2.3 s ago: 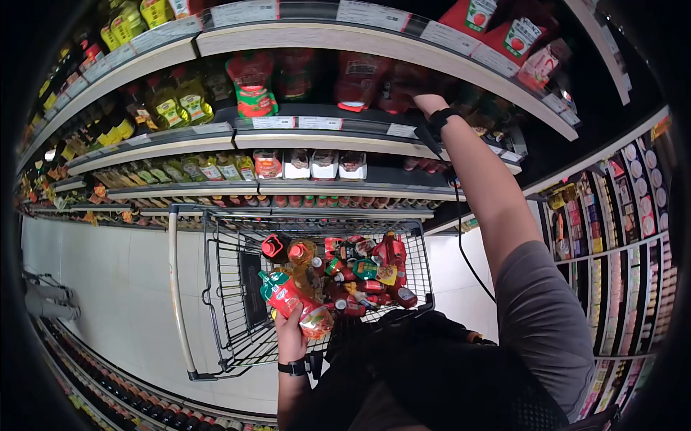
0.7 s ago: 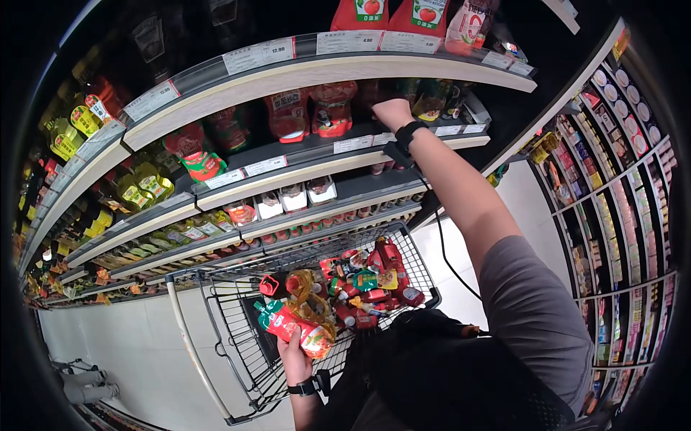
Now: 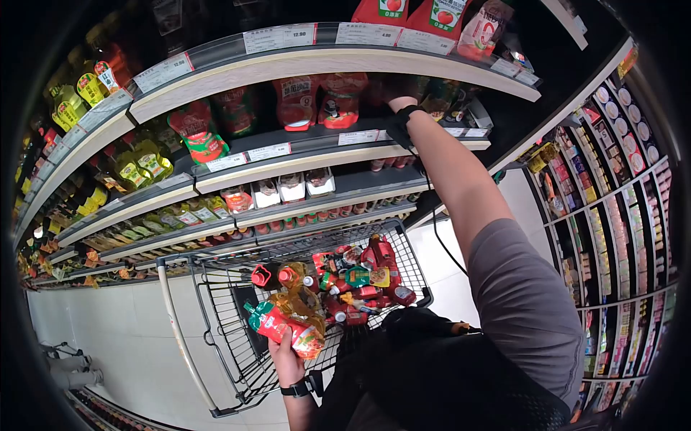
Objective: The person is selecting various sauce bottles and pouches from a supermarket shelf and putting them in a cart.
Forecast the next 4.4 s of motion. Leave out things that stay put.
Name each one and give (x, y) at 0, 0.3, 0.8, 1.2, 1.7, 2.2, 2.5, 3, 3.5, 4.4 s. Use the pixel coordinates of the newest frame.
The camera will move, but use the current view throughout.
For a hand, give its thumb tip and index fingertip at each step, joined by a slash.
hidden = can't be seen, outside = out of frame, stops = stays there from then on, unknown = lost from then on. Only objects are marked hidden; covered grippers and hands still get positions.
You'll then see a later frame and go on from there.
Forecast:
red sauce pouch with green top and pasta picture: (285, 330) (293, 329) (305, 329) (325, 320) (368, 337) (389, 349) (385, 361) (375, 391) (366, 380) (353, 371)
red ketchup pouch with panda picture: (377, 92) (380, 92) (393, 100) (411, 116) (376, 110) (348, 100) stops
left hand: (286, 329)/(281, 318) (295, 327)/(290, 316) (307, 327)/(300, 316) (329, 320)/(322, 310) (372, 334)/(360, 327) (390, 346)/(379, 341) (388, 358)/(377, 352) (376, 390)/(366, 387) (363, 380)/(357, 377) (341, 370)/(345, 365)
right hand: (374, 78)/(384, 67) (367, 72)/(374, 57) (397, 105)/(406, 112) (424, 123)/(423, 116) (400, 117)/(397, 110) (397, 104)/(387, 99) (383, 61)/(384, 44) (378, 76)/(377, 58) (398, 109)/(399, 119) (403, 114)/(415, 118)

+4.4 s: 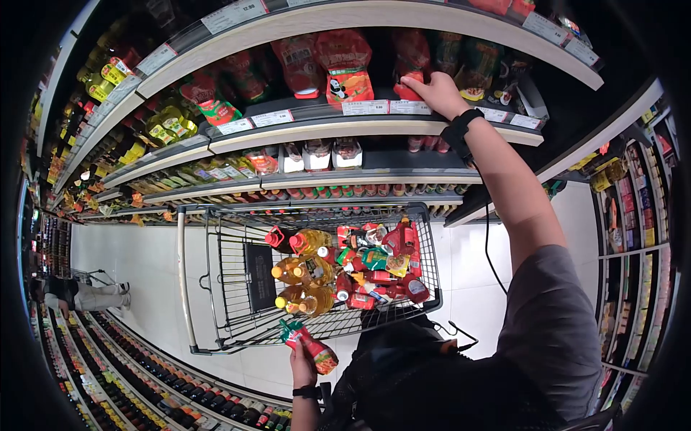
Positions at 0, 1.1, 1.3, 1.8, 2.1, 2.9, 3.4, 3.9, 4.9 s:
red sauce pouch with green top and pasta picture: (310, 347) (314, 341) (314, 336) (310, 310) (292, 306) (273, 364) (276, 376) (279, 384) (293, 354)
red ketchup pouch with panda picture: (410, 67) (404, 66) (404, 60) (404, 80) (404, 90) (394, 80) (409, 69) (390, 57) (406, 55)
left hand: (298, 341)/(306, 339) (304, 334)/(313, 332) (305, 329)/(314, 330) (302, 321)/(315, 322) (273, 305)/(287, 293) (248, 359)/(259, 334) (244, 379)/(256, 358) (250, 396)/(259, 369) (252, 359)/(268, 331)
right hand: (403, 80)/(427, 88) (407, 76)/(417, 87) (408, 76)/(417, 85) (409, 88)/(420, 96) (416, 86)/(420, 88) (417, 108)/(423, 100) (417, 90)/(428, 94) (411, 74)/(413, 75) (361, 89)/(384, 82)

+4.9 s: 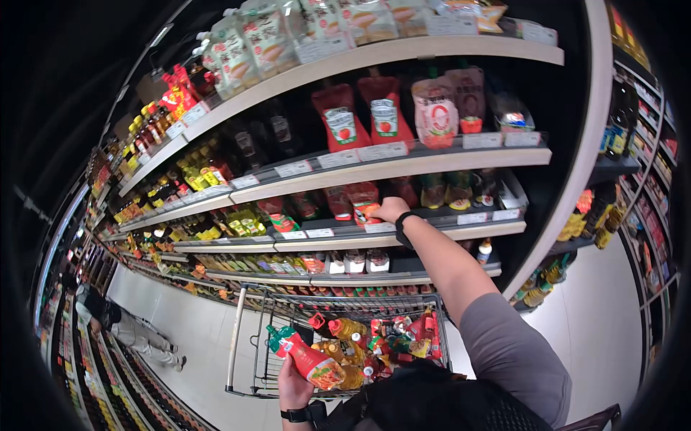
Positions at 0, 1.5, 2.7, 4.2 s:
red sauce pouch with green top and pasta picture: (308, 359) hidden (283, 355) (285, 346)
red ketchup pouch with white cap: (338, 203) (338, 203) (335, 201) (320, 209)
right hand: (364, 217)/(381, 210) (364, 213)/(374, 207) (328, 218)/(336, 217) (316, 233)/(325, 233)

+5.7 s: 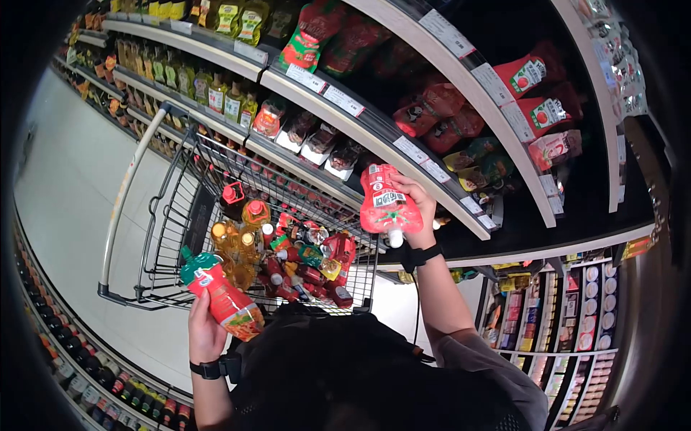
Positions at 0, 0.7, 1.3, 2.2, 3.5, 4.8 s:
red sauce pouch with green top and pasta picture: (222, 297) (219, 323) (315, 334) (418, 358) (217, 227) (200, 204)
red ketchup pouch with white cap: (388, 201) (350, 230) (415, 286) (468, 322) (236, 196) (216, 179)
left hand: (203, 289)/(215, 279) (196, 320)/(207, 305) (325, 352)/(313, 320) (426, 367)/(418, 335) (219, 233)/(223, 211) (199, 211)/(207, 193)
right hand: (391, 197)/(394, 187) (348, 240)/(354, 234) (413, 299)/(412, 291) (474, 321)/(466, 331) (316, 45)/(333, 54) (382, 39)/(393, 29)

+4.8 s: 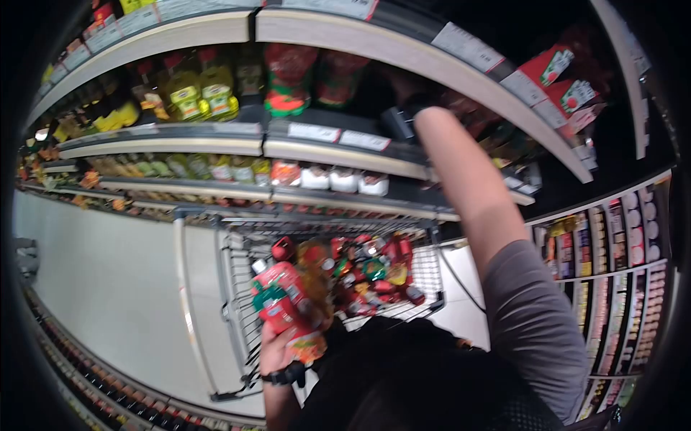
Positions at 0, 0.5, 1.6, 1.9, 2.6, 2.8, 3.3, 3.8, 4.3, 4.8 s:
red sauce pouch with green top and pasta picture: (288, 320) (284, 308) (278, 306) (283, 318) (282, 333) (282, 335) (272, 341) (288, 342) (317, 333) (371, 337)
red ketchup pouch with white cap: (289, 291) (287, 281) (280, 281) (287, 291) (283, 303) (281, 303) (271, 313) (285, 311) (319, 298) (374, 305)
red ketchup pouch with green bottom: hidden hidden hidden (393, 78) (391, 101) (374, 100) (340, 90) (362, 91) (361, 99) (339, 85)
left hand: (293, 328)/(287, 305) (293, 320)/(289, 298) (284, 317)/(279, 296) (291, 330)/(287, 306) (290, 342)/(283, 318) (289, 345)/(282, 322) (281, 351)/(272, 328) (296, 350)/(287, 326) (323, 340)/(316, 316) (376, 344)/(369, 326)
right hand: (382, 61)/(388, 42) (378, 69)/(390, 50) (378, 76)/(388, 59) (400, 108)/(378, 79) (376, 102)/(372, 106) (359, 107)/(359, 112) (328, 100)/(323, 103) (355, 105)/(362, 111) (368, 122)/(368, 115) (362, 114)/(363, 107)

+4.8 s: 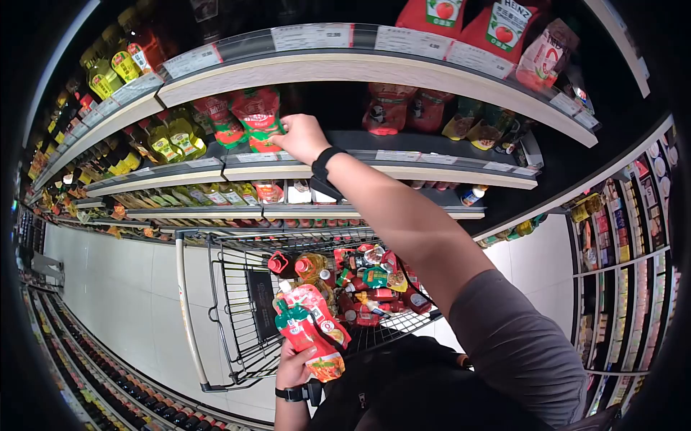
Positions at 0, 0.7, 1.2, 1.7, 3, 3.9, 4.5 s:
red sauce pouch with green top and pasta picture: (309, 342) (333, 317) (445, 302) (433, 338) (316, 354) (283, 320) (269, 314)
red ketchup pouch with white cap: (314, 311) (339, 281) (470, 263) (472, 275) (401, 219) (320, 118) (320, 111)
left hand: (313, 349)/(309, 331) (338, 328)/(333, 309) (454, 306)/(447, 281) (428, 329)/(428, 313) (298, 348)/(309, 334) (271, 311)/(282, 306) (258, 304)/(271, 299)
right hand: (272, 139)/(277, 132) (384, 305)/(373, 296) (478, 294)/(467, 281) (485, 292)/(474, 286) (400, 258)/(393, 237) (324, 133)/(328, 130) (319, 140)/(329, 135)

